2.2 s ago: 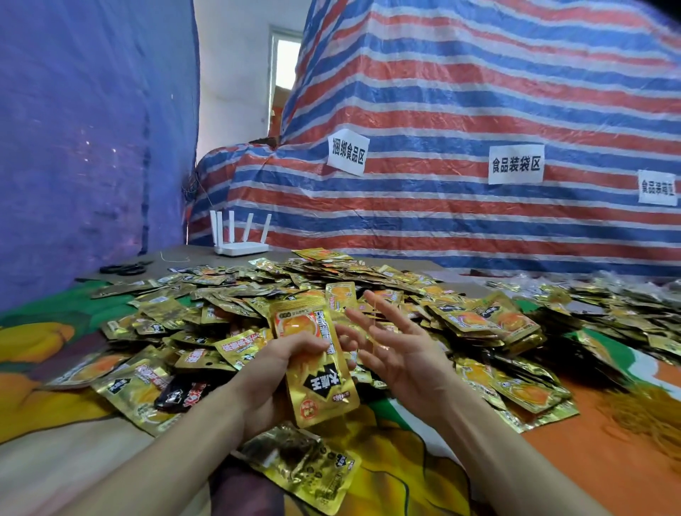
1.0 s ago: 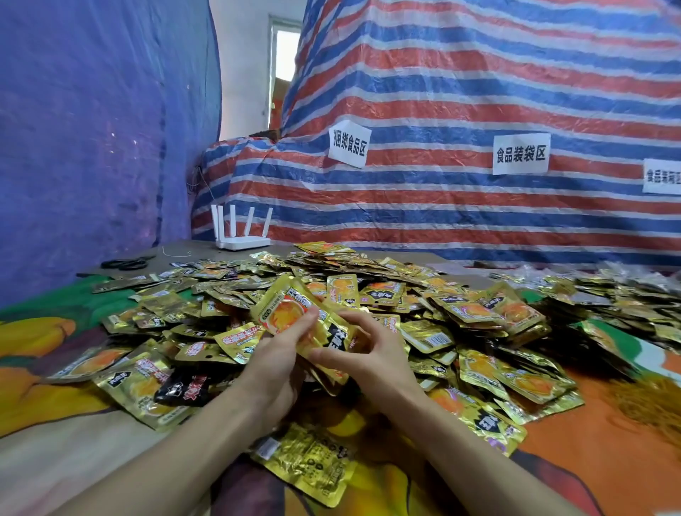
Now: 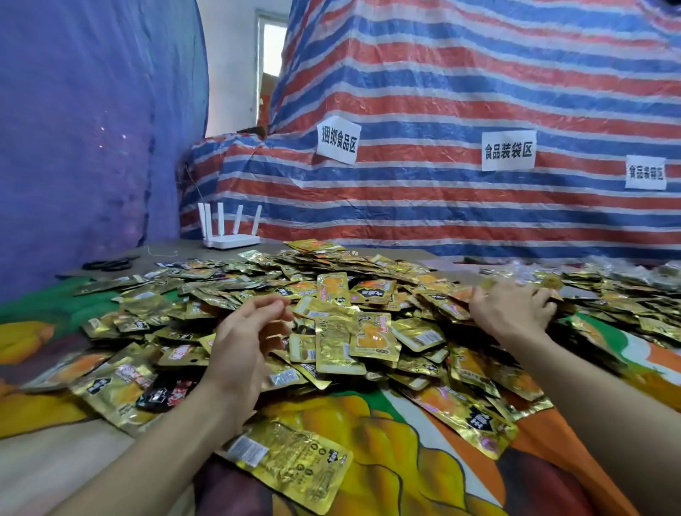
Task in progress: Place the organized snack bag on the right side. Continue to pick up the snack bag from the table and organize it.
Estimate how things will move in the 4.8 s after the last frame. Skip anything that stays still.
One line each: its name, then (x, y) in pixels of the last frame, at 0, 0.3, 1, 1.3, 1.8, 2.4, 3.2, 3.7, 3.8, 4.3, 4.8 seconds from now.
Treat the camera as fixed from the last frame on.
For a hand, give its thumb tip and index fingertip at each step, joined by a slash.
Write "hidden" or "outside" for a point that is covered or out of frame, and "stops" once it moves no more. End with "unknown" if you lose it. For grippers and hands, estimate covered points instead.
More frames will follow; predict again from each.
stack of gold snack packets: (338, 344) (338, 344) (339, 354) (358, 342) (306, 321) (289, 337) (281, 345) (317, 370) (318, 373) (299, 365) (318, 351)
left hand: (280, 307)/(291, 304) (302, 367)/(315, 344) (299, 372)/(312, 362) (323, 374)/(320, 367) (263, 311)/(269, 292) (294, 311)/(295, 299) (298, 333)/(308, 320) (351, 344)/(356, 327) (349, 349)/(360, 342) (346, 367)/(321, 306) (354, 402)/(344, 325)
right hand: (478, 286)/(509, 294) (364, 350)/(360, 303) (376, 321)/(367, 301) (397, 306)/(406, 299) (415, 292)/(413, 283) (407, 295)/(395, 283) (386, 290)/(382, 282) (324, 309)/(311, 312) (325, 325)/(313, 314) (428, 360)/(423, 351) (613, 415)/(612, 421)

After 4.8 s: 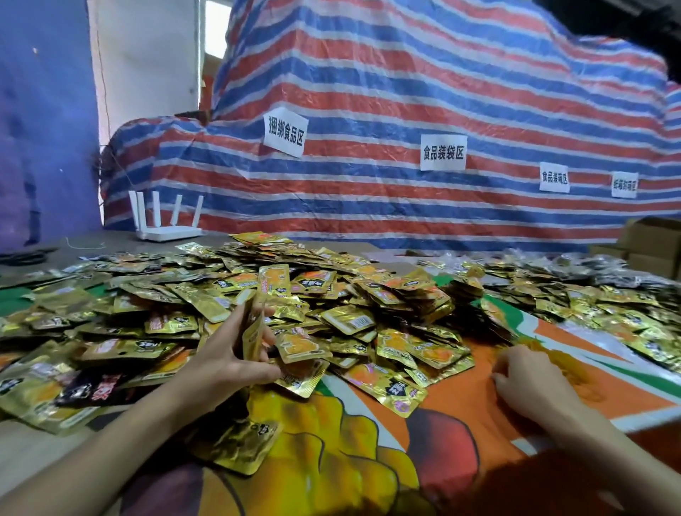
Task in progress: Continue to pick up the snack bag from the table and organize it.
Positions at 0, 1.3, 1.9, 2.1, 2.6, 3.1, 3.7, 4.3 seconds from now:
stack of gold snack packets: (251, 335) (208, 346) (205, 350) (205, 348) (200, 341) (161, 307) (206, 313) (349, 258)
left hand: (283, 377)/(277, 311) (243, 320)/(245, 313) (246, 338)/(261, 328) (235, 327)/(258, 304) (233, 318)/(250, 309) (169, 260)/(197, 285) (206, 277)/(247, 282) (267, 310)/(260, 312)
right hand: (498, 375)/(498, 380) (257, 319)/(265, 311) (259, 328)/(249, 321) (271, 327)/(265, 328) (266, 313)/(259, 272) (187, 358)/(207, 303) (213, 327)/(229, 289) (343, 278)/(364, 261)

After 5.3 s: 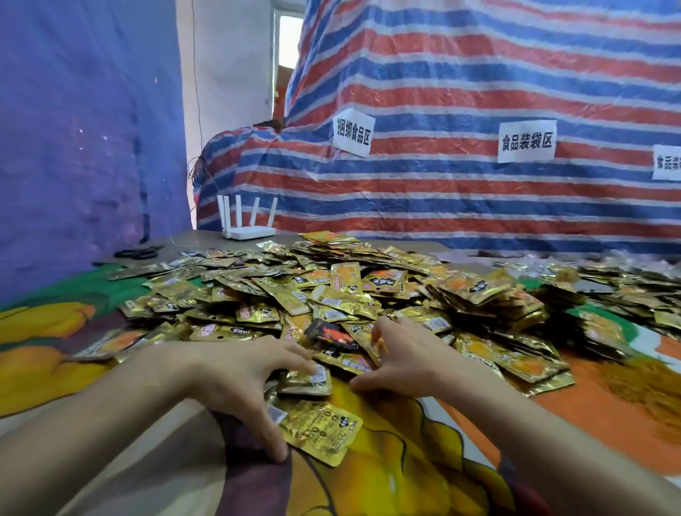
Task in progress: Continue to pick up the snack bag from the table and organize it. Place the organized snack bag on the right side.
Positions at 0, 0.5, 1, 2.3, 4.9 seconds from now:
stack of gold snack packets: (314, 429) (308, 363) (309, 329) (308, 317) (345, 350)
left hand: (288, 452)/(330, 371) (296, 375)/(325, 356) (289, 301)/(296, 281) (305, 317)/(297, 294) (366, 374)/(377, 330)
right hand: (348, 385)/(373, 341) (383, 310)/(375, 313) (398, 275)/(403, 275) (376, 326)/(370, 301) (636, 370)/(633, 365)

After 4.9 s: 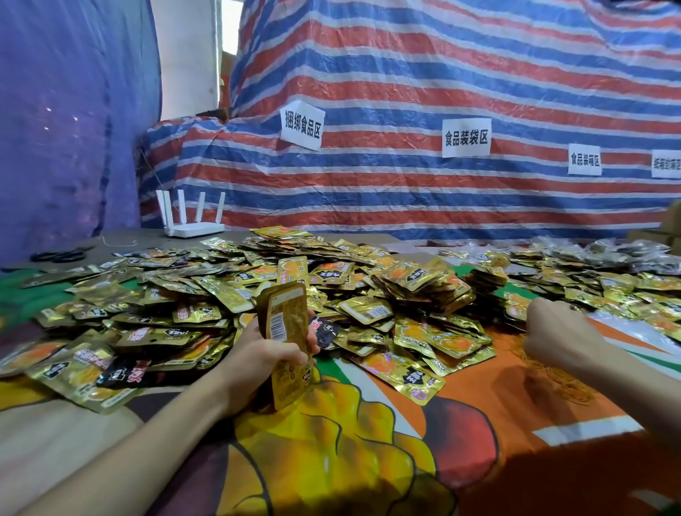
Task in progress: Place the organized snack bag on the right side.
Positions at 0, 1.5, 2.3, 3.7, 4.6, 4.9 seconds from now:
stack of gold snack packets: (286, 343) (260, 331) (253, 326) (244, 300) (415, 224) (449, 257)
left hand: (305, 364)/(318, 321) (278, 340)/(285, 325) (268, 336)/(287, 296) (262, 287)/(279, 272) (310, 316)/(318, 317) (310, 318)/(318, 324)
right hand: (543, 340)/(539, 335) (290, 322)/(287, 305) (338, 287)/(335, 275) (246, 338)/(261, 292) (403, 240)/(425, 224) (420, 264)/(431, 259)

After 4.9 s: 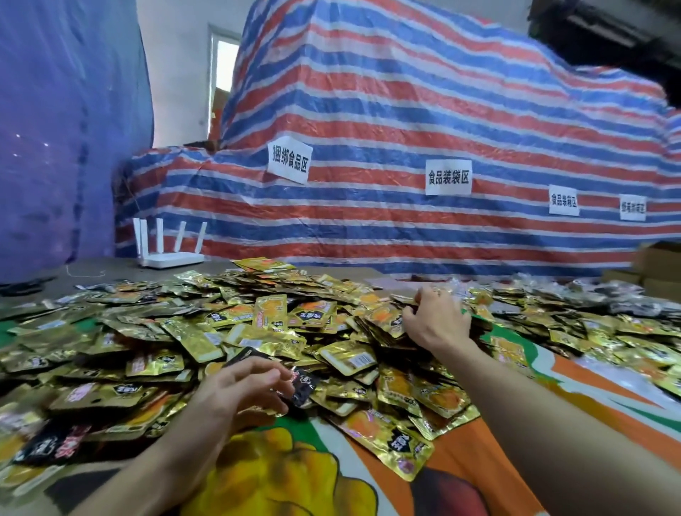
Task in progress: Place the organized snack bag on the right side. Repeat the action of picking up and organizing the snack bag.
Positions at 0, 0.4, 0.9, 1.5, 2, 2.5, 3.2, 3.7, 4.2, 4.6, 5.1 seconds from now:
stack of gold snack packets: (436, 301) (419, 304) stops
stack of gold and black snack packets: hidden (236, 406) (172, 399) (168, 357) (205, 325) (214, 367) (218, 379) (235, 388) (255, 384) (246, 385) (241, 386)
left hand: (283, 379)/(293, 382) (230, 363)/(238, 353) (159, 433)/(184, 377) (152, 328)/(152, 331) (172, 274)/(141, 260) (189, 312)/(171, 313) (251, 375)/(209, 302) (262, 392)/(268, 378) (283, 394)/(271, 362) (277, 394)/(265, 362) (269, 393)/(266, 362)
right hand: (406, 307)/(418, 302) (304, 335)/(308, 316) (253, 371)/(271, 344) (300, 320)/(300, 324) (288, 319)/(284, 328) (248, 340)/(244, 333) (258, 320)/(220, 329) (257, 324)/(251, 341) (498, 393)/(494, 391) (519, 390)/(510, 394) (494, 390)/(492, 392)

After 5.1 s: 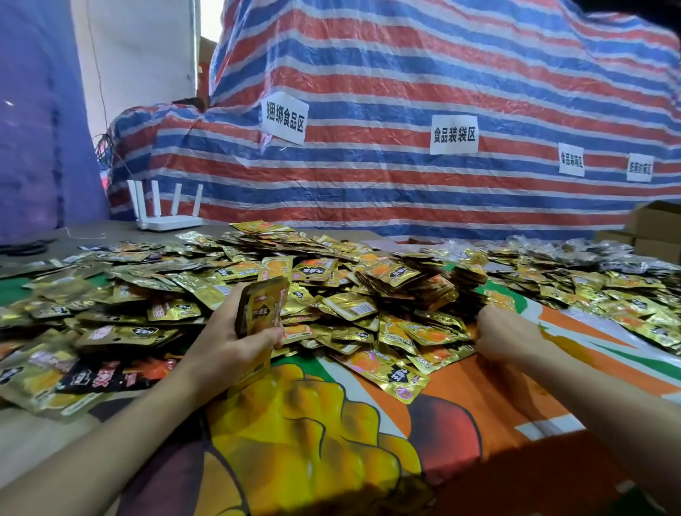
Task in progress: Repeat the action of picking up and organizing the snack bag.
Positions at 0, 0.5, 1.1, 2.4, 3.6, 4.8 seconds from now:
stack of gold and black snack packets: (259, 325) (248, 322) (230, 318) (204, 291) (223, 293) (226, 300)
left hand: (284, 333)/(279, 307) (275, 321)/(276, 306) (252, 314)/(262, 296) (221, 270)/(243, 272) (242, 283)/(244, 300) (253, 302)/(272, 301)
right hand: (489, 334)/(487, 336) (420, 276)/(423, 283) (276, 294)/(272, 309) (216, 345)/(225, 296) (224, 331)/(253, 273) (206, 351)/(239, 281)

